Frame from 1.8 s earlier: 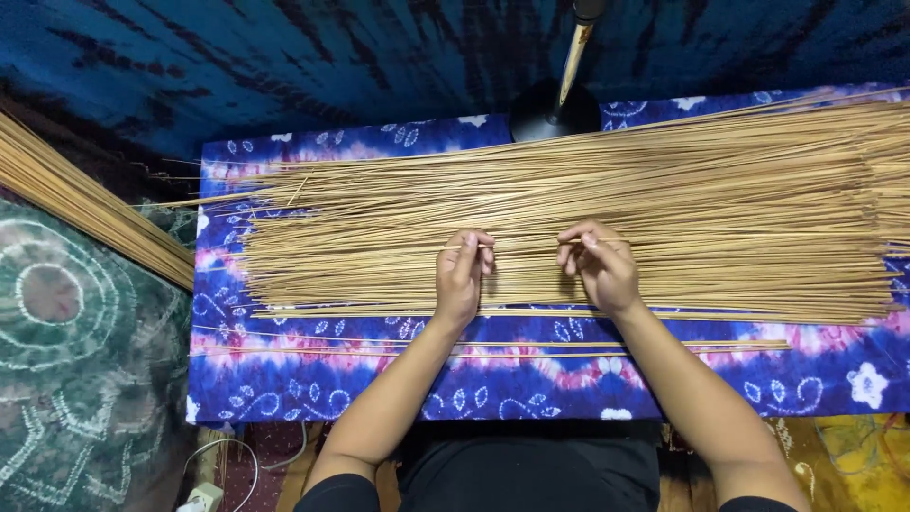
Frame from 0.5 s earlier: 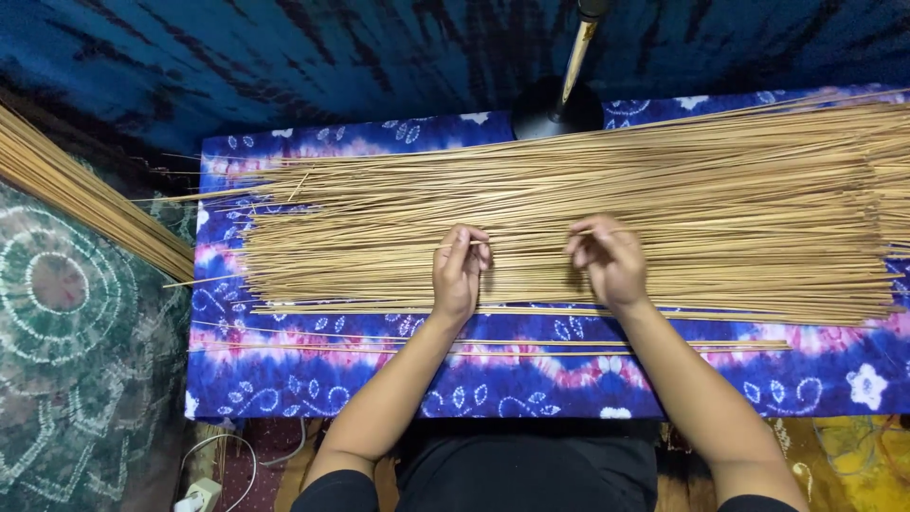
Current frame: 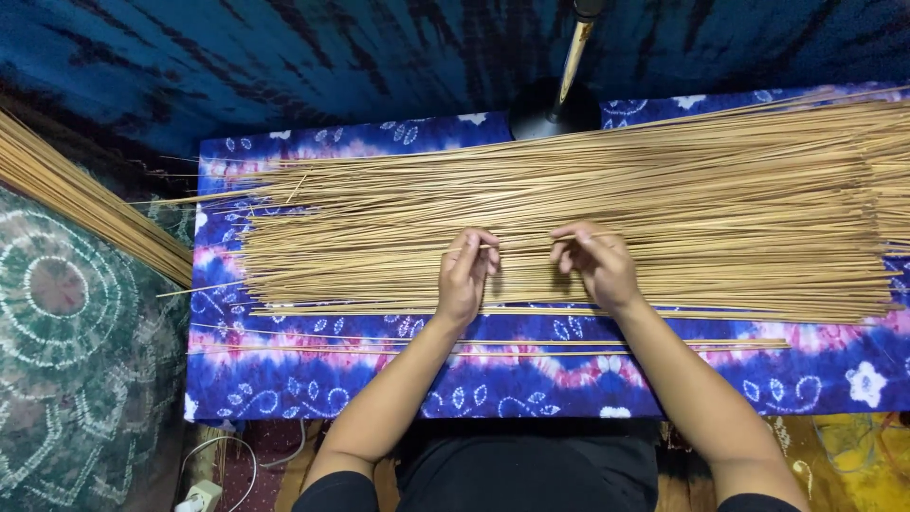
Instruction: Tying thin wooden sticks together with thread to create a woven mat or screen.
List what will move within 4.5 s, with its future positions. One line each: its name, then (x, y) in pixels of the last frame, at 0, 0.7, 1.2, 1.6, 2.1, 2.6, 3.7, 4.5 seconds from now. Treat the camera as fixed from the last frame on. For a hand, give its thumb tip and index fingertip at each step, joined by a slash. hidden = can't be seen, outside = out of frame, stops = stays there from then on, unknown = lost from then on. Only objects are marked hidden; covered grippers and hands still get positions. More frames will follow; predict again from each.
thin wooden stick: (523, 242) (520, 243) (516, 243) (503, 251) (527, 242) (515, 244) (465, 312) (491, 342)
left hand: (472, 234)/(495, 241) (459, 232)/(485, 239) (458, 232)/(485, 240) (472, 236)/(500, 246) (467, 232)/(493, 241) (469, 232)/(495, 241) (477, 297)/(500, 304) (475, 361)/(480, 336)
right hand: (582, 234)/(554, 230) (612, 225)/(581, 228) (638, 214)/(602, 220) (584, 232)/(555, 240) (584, 223)/(564, 233) (605, 222)/(570, 232) (618, 341)/(624, 336) (622, 345)/(618, 342)

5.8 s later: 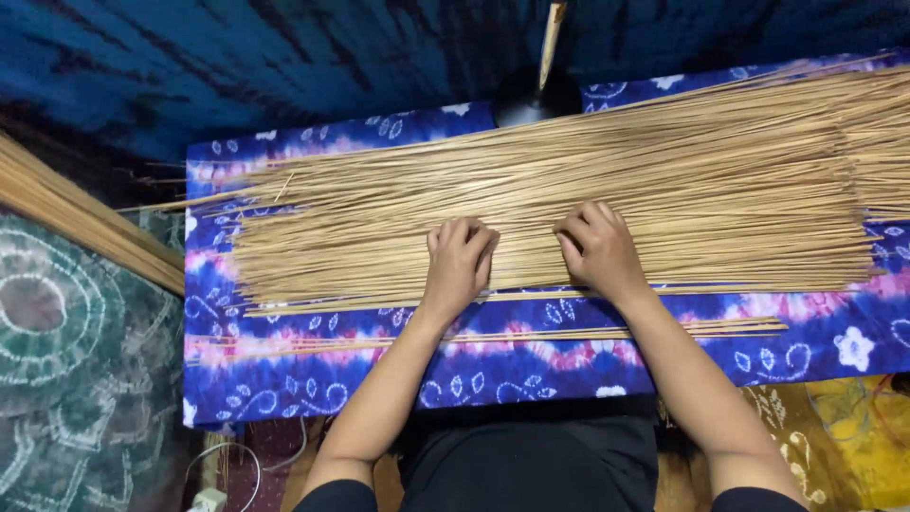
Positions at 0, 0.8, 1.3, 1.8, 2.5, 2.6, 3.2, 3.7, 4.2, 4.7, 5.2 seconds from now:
thin wooden stick: hidden (530, 221) (537, 222) (549, 221) (535, 237) (531, 236) (535, 246) (543, 244) (552, 247) (573, 253) (581, 260)
left hand: (491, 248)/(498, 241) (467, 239)/(482, 231) (458, 238)/(477, 230) (431, 253)/(420, 258) (458, 245)/(470, 236) (466, 247)/(476, 239) (466, 247)/(480, 244) (467, 246)/(480, 243) (471, 247)/(485, 245) (480, 249)/(495, 248) (485, 253)/(498, 254)
right hand: (558, 236)/(561, 232) (566, 226)/(561, 222) (584, 237)/(573, 216) (650, 204)/(622, 214) (579, 225)/(560, 229) (568, 228)/(549, 229) (569, 243)/(546, 245) (576, 239)/(556, 238) (567, 243)/(553, 241) (557, 261)/(561, 256) (557, 265)/(569, 263)

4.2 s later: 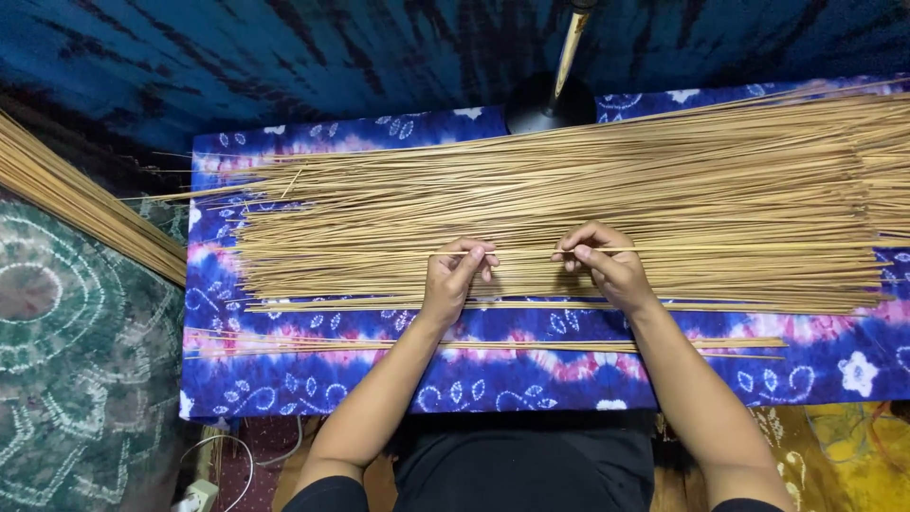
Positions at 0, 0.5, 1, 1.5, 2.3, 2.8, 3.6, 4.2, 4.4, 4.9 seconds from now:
thin wooden stick: (562, 252) (583, 260) (591, 266) stops
left hand: (481, 248)/(494, 247) (489, 251)/(504, 250) (494, 255)/(507, 256) stops
right hand: (577, 249)/(563, 246) (566, 266)/(571, 261) (567, 271)/(579, 269) (568, 271)/(581, 269) (565, 272)/(575, 270) (567, 276)/(578, 274) (571, 276)/(588, 272) (569, 277)/(573, 271) (568, 278)/(586, 274) (565, 274)/(589, 273)

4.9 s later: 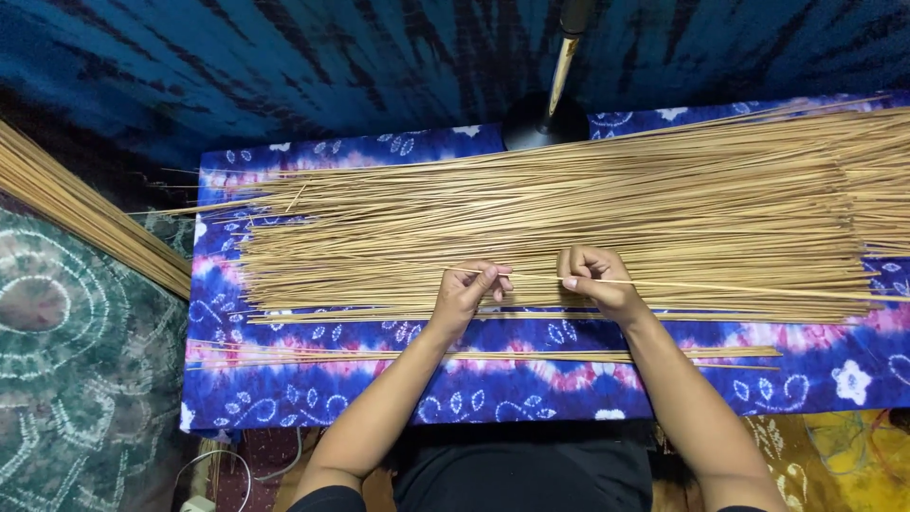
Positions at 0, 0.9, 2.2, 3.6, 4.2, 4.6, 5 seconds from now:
right hand: (564, 284)/(587, 283) (562, 284)/(579, 286) (553, 282)/(568, 282) (554, 286)/(571, 286) (555, 282)/(575, 285) (555, 283)/(579, 285) (555, 285)/(586, 288)

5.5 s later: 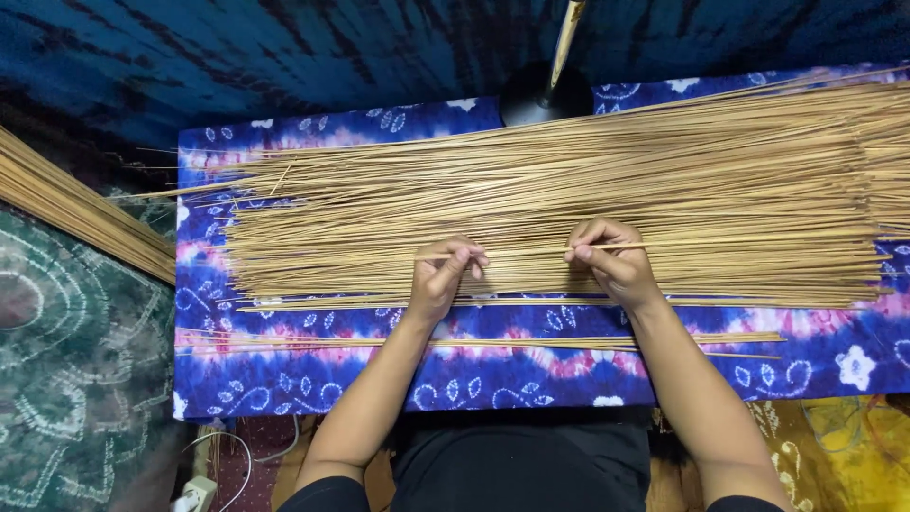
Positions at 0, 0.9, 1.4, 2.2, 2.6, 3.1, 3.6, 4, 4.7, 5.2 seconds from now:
thin wooden stick: (569, 249) (551, 267) (534, 277) stops
left hand: (466, 247)/(482, 249) (487, 261)/(505, 268) (480, 277)/(494, 275) (475, 280)/(488, 280) (477, 281)/(485, 281) (476, 279)/(490, 278) (476, 279)/(492, 279) (474, 275)/(480, 278) (474, 251)/(494, 276) (476, 254)/(500, 275)
right hand: (576, 251)/(581, 252) (555, 272)/(559, 269) (544, 279)/(546, 277) (543, 281)/(545, 279) (544, 278)/(546, 276) stops

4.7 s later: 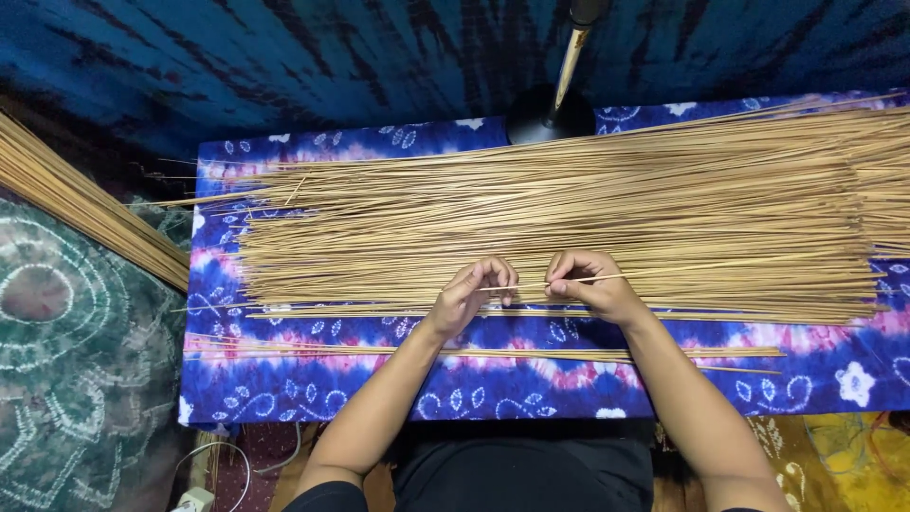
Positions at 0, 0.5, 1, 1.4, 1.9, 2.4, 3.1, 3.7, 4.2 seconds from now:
thin wooden stick: (537, 286) (537, 285) (537, 288) (539, 269) (522, 258) (526, 248) (542, 262) stops
left hand: (481, 261)/(500, 287) (483, 264)/(505, 285) (485, 268)/(498, 291) (480, 266)/(473, 271) (475, 253)/(485, 261) (453, 244)/(469, 251) (460, 250)/(480, 259) (440, 244)/(463, 256) (461, 252)/(488, 263)
right hand: (553, 287)/(555, 285) (553, 287)/(554, 287) (551, 289)/(553, 287) (572, 268)/(573, 266) (579, 246)/(560, 250) (606, 234)/(585, 239) (590, 249)/(569, 256) (612, 243)/(588, 248) (602, 246)/(573, 251)

